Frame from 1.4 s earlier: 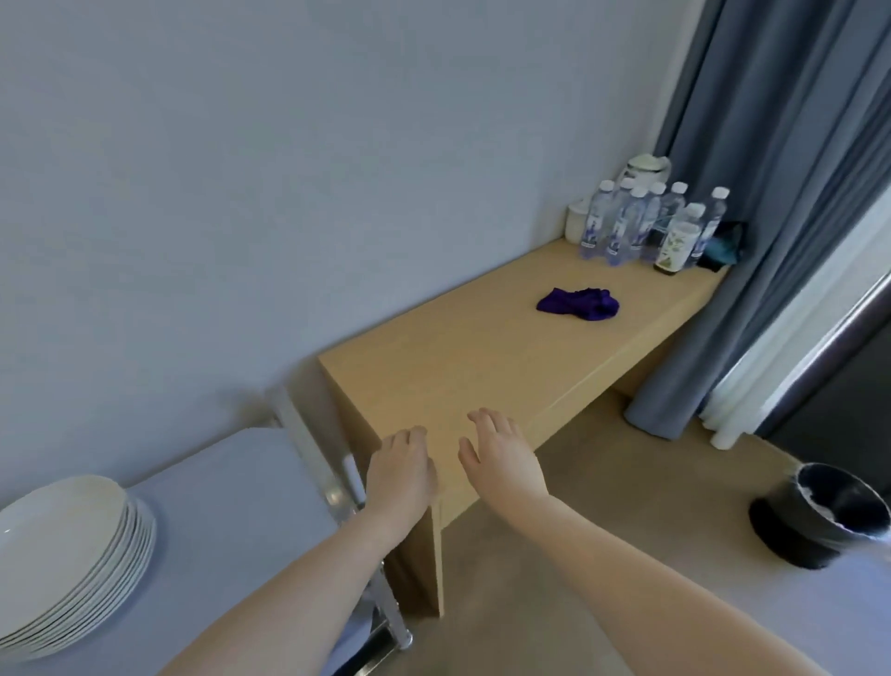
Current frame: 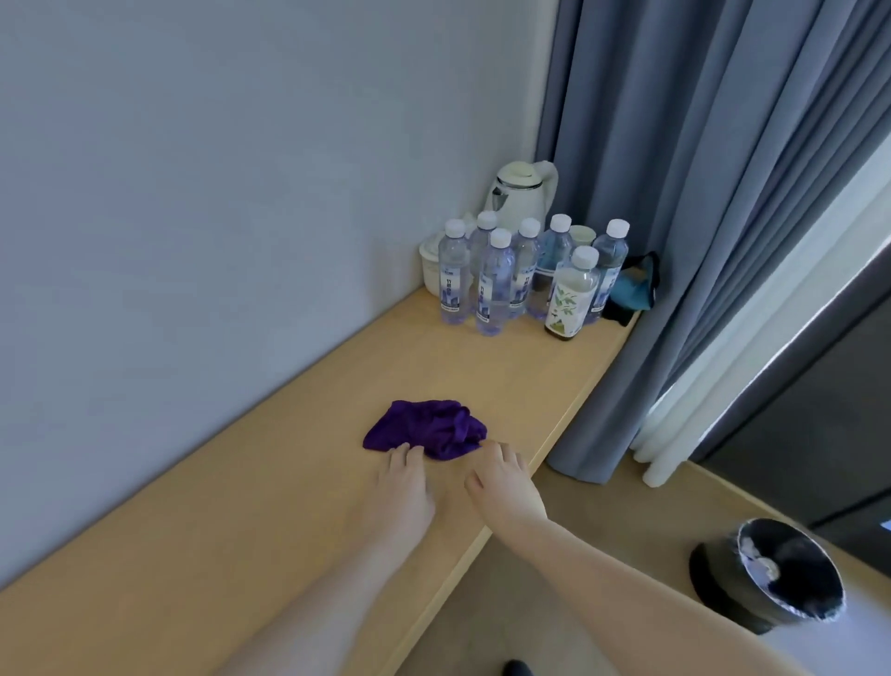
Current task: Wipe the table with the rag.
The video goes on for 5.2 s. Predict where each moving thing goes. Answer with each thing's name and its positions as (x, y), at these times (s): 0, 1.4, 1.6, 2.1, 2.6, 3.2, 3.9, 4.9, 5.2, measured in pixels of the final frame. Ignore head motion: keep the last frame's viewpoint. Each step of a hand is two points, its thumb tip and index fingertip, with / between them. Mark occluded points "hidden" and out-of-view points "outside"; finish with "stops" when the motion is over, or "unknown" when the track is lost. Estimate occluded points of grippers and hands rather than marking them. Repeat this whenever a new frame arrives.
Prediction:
purple rag: (427, 426) (417, 473) (408, 492) (385, 542) outside (93, 666) outside outside outside
left hand: (417, 474)/(418, 440) (354, 504)/(366, 479) (355, 544)/(364, 504) (408, 603)/(373, 552) outside outside outside outside outside
right hand: (481, 469)/(480, 448) (401, 480)/(402, 466) (416, 469)/(408, 462) (392, 553)/(390, 499) outside/(244, 674) outside/(113, 577) outside outside outside

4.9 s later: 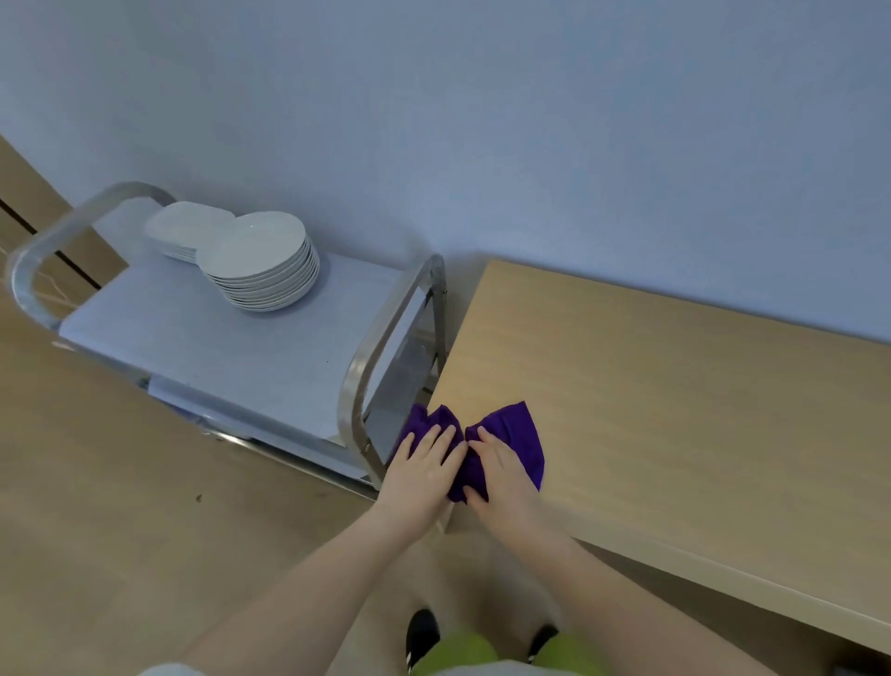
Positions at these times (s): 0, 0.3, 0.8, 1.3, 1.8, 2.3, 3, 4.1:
purple rag: (466, 449) (456, 445) (406, 395) (407, 338) (433, 314) (455, 324) (437, 329) (363, 348)
left hand: (454, 479)/(463, 430) (426, 452)/(440, 429) (389, 383)/(394, 364) (356, 307)/(373, 308) (390, 283)/(433, 298) (393, 327)/(394, 320) (405, 313)/(402, 305) (327, 344)/(320, 351)
right hand: (465, 480)/(469, 433) (436, 462)/(443, 431) (395, 381)/(401, 367) (407, 301)/(425, 317) (443, 250)/(436, 281) (431, 274)/(437, 262) (441, 285)/(460, 283) (364, 298)/(365, 283)

